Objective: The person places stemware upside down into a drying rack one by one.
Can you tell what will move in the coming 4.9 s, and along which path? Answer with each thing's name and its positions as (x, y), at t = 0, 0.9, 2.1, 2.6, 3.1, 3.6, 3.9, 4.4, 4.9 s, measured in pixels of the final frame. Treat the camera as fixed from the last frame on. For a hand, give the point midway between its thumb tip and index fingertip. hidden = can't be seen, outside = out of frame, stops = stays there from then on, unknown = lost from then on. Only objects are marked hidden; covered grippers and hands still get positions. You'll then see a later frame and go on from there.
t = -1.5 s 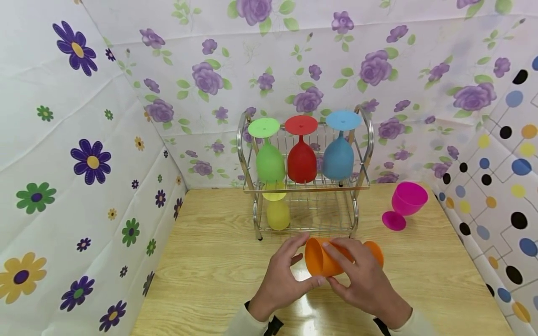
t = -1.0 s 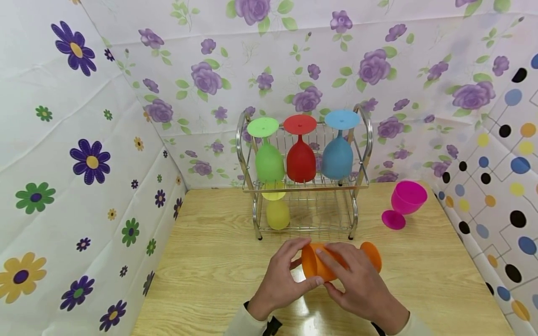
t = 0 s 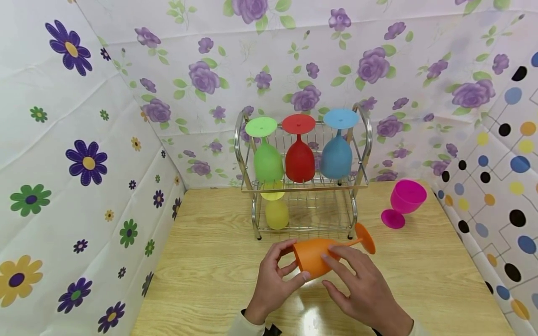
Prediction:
orange plastic goblet: (324, 255) (322, 251) (327, 250) (325, 242) (319, 235) (314, 228) (311, 224) (307, 219) (306, 212)
left hand: (299, 251) (294, 255) (289, 251) (270, 238) (255, 224) (252, 219) stops
right hand: (318, 267) (331, 253) (329, 248) (325, 238) (317, 231) (310, 225) (307, 223) (304, 216) (302, 209)

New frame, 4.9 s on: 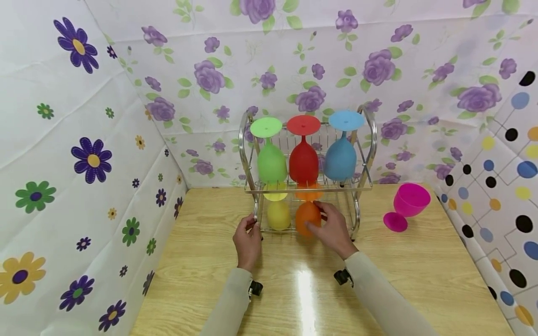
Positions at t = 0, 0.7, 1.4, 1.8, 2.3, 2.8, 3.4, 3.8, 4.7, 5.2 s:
right hand: (305, 210) (303, 206) (304, 208) (312, 206) (327, 210) (363, 216) (407, 214) (418, 211) (405, 202) (406, 202)

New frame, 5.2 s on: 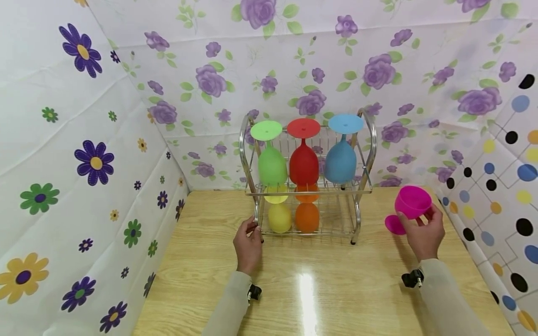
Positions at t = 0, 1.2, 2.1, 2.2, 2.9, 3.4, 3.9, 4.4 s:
pink plastic goblet: (409, 207) (398, 219) (353, 246) (350, 249) (340, 260) (336, 266) (336, 266) (333, 263)
left hand: (255, 219) (254, 224) (289, 241) (291, 243) (308, 255) (314, 262) (313, 264) (307, 261)
right hand: (407, 205) (394, 216) (347, 245) (346, 249) (328, 262) (324, 273) stops

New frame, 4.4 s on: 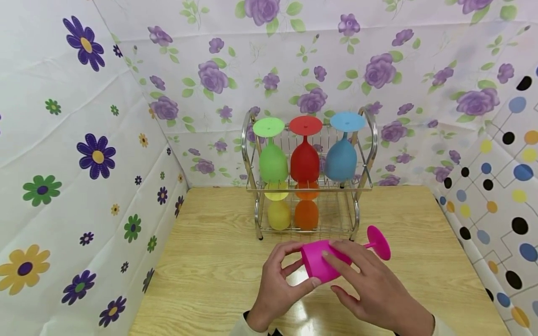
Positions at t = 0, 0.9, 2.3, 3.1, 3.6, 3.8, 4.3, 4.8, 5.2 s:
pink plastic goblet: (334, 258) (324, 248) (332, 253) (332, 246) (337, 236) (337, 233) (336, 227) (337, 223) (336, 221)
left hand: (308, 257) (295, 254) (299, 257) (273, 238) (261, 226) (259, 222) (255, 216) stops
right hand: (322, 270) (337, 258) (332, 252) (332, 245) (335, 235) (335, 233) (332, 228) (334, 223) (333, 220)

